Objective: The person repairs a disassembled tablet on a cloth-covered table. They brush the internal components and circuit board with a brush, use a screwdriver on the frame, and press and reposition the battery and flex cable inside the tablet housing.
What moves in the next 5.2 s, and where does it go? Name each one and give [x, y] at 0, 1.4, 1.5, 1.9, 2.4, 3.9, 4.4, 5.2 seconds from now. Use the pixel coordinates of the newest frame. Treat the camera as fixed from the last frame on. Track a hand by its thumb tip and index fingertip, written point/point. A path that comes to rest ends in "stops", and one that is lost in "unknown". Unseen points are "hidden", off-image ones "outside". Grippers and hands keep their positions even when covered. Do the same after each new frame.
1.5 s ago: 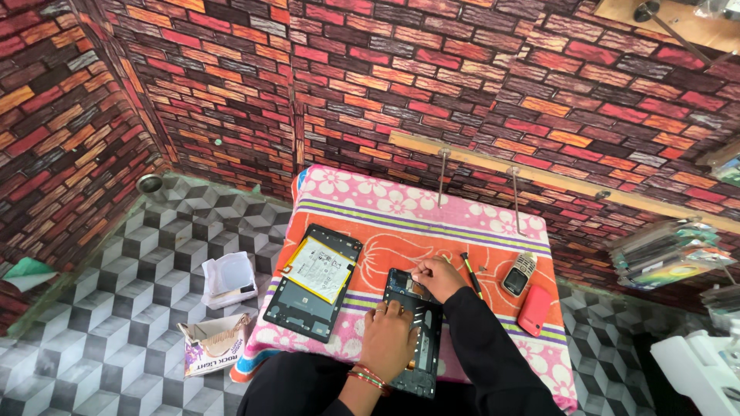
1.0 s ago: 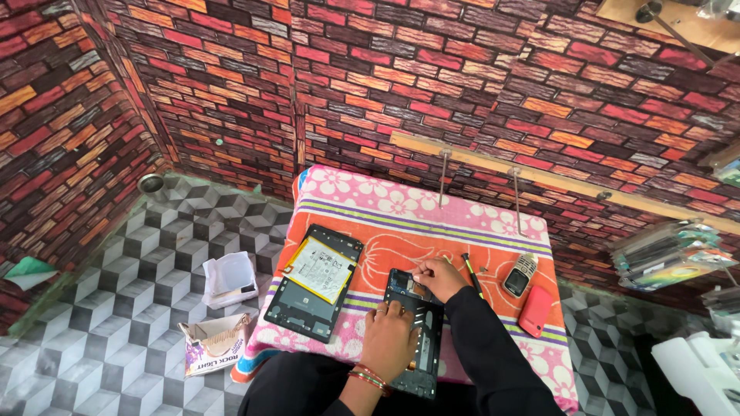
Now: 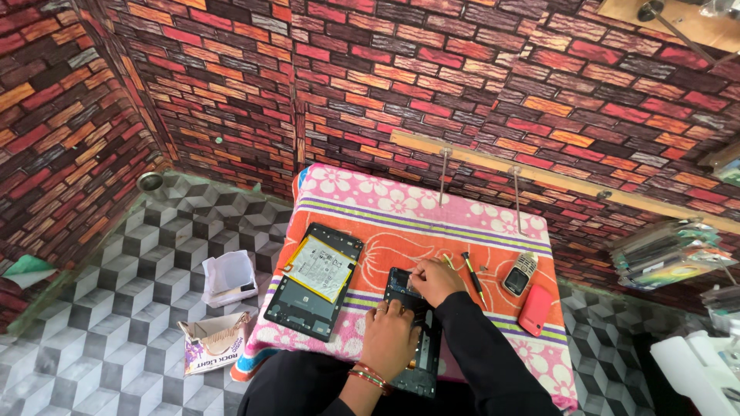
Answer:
black and yellow screwdriver: [474, 275] [474, 275] [474, 275] [474, 275] [474, 275] [472, 267] [480, 255] [421, 260]
left hand: [417, 331]/[407, 321] [413, 331]/[404, 319] [413, 332]/[404, 320] [412, 332]/[403, 319] [412, 331]/[403, 319] [406, 331]/[399, 318] [400, 330]/[395, 320] [396, 331]/[392, 318]
right hand: [410, 277]/[419, 278] [409, 272]/[415, 273] [410, 273]/[415, 274] [410, 273]/[415, 273] [407, 274]/[414, 273] [471, 273]/[469, 250] [464, 264]/[485, 242] [409, 273]/[425, 248]

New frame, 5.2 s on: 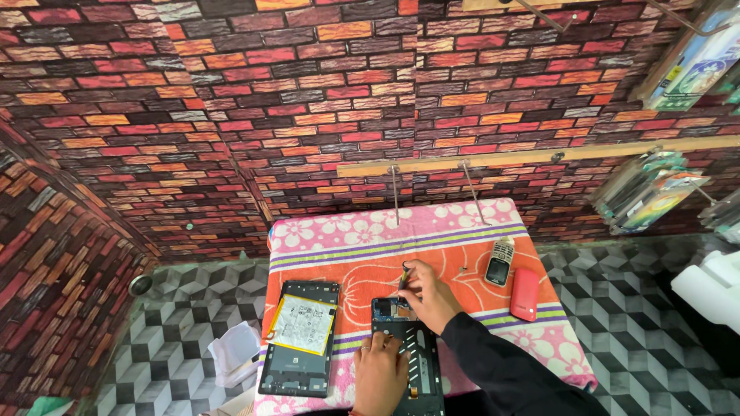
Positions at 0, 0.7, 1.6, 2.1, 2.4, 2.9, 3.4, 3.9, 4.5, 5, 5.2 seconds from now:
black and yellow screwdriver: [404, 281] [400, 281] [398, 283] [398, 279] [401, 279] [400, 279] [400, 280] [401, 279] [399, 281] [402, 297] [401, 296]
left hand: [407, 356]/[399, 344] [407, 358]/[399, 346] [405, 357]/[398, 346] [405, 358]/[398, 345] [405, 357]/[397, 345] [405, 357]/[397, 346] [406, 358]/[398, 346] [405, 358]/[398, 346] [406, 357]/[398, 346] [407, 375]/[399, 357] [406, 376]/[398, 357]
right hand: [402, 294]/[409, 264] [398, 294]/[403, 263] [391, 293]/[401, 269] [393, 288]/[400, 264] [394, 288]/[404, 265] [395, 288]/[402, 263] [395, 289]/[402, 265] [394, 288]/[404, 262] [399, 289]/[405, 269] [409, 302]/[413, 292] [407, 299]/[409, 294]

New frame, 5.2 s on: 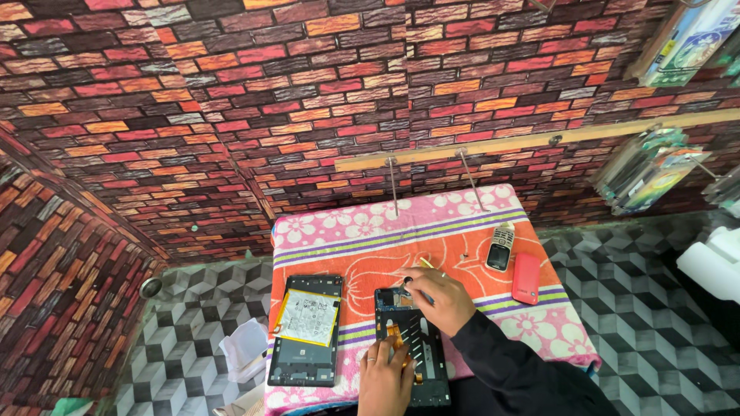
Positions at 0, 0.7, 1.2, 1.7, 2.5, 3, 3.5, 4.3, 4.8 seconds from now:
black and yellow screwdriver: [404, 285] [396, 275] [404, 271] [402, 273] [408, 270] [409, 270] [407, 275] stops
right hand: [410, 288]/[412, 284] [402, 283]/[399, 258] [399, 278]/[408, 258] [397, 278]/[405, 261] [402, 277]/[409, 259] [395, 277]/[403, 258] [392, 278]/[399, 261] stops

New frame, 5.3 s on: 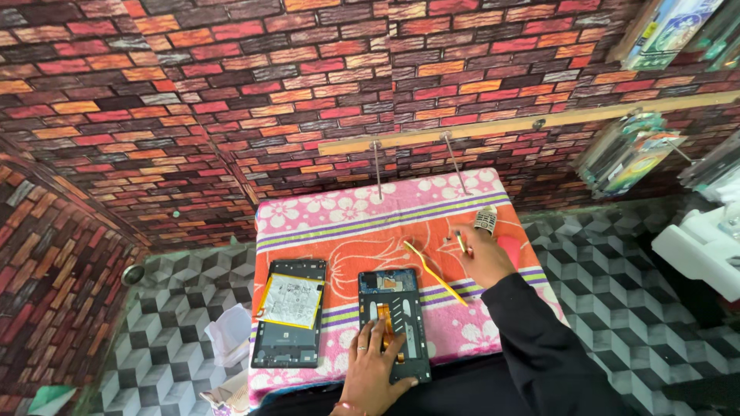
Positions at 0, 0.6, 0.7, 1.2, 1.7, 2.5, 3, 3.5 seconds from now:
black and yellow screwdriver: [462, 244] [452, 268] stops
yellow toothbrush: [436, 274] [428, 268] [427, 267] [389, 293] [386, 265] [418, 282] [423, 284] [447, 316]
left hand: [413, 385]/[404, 333] [422, 367]/[405, 326] [423, 364]/[406, 325] [434, 379]/[409, 323] stops
right hand: [462, 255]/[454, 228] [441, 288]/[442, 269] [442, 284]/[439, 268] [415, 292]/[401, 285] [414, 262]/[404, 255] [445, 280]/[435, 268] [445, 282]/[435, 270] [477, 314]/[460, 306]

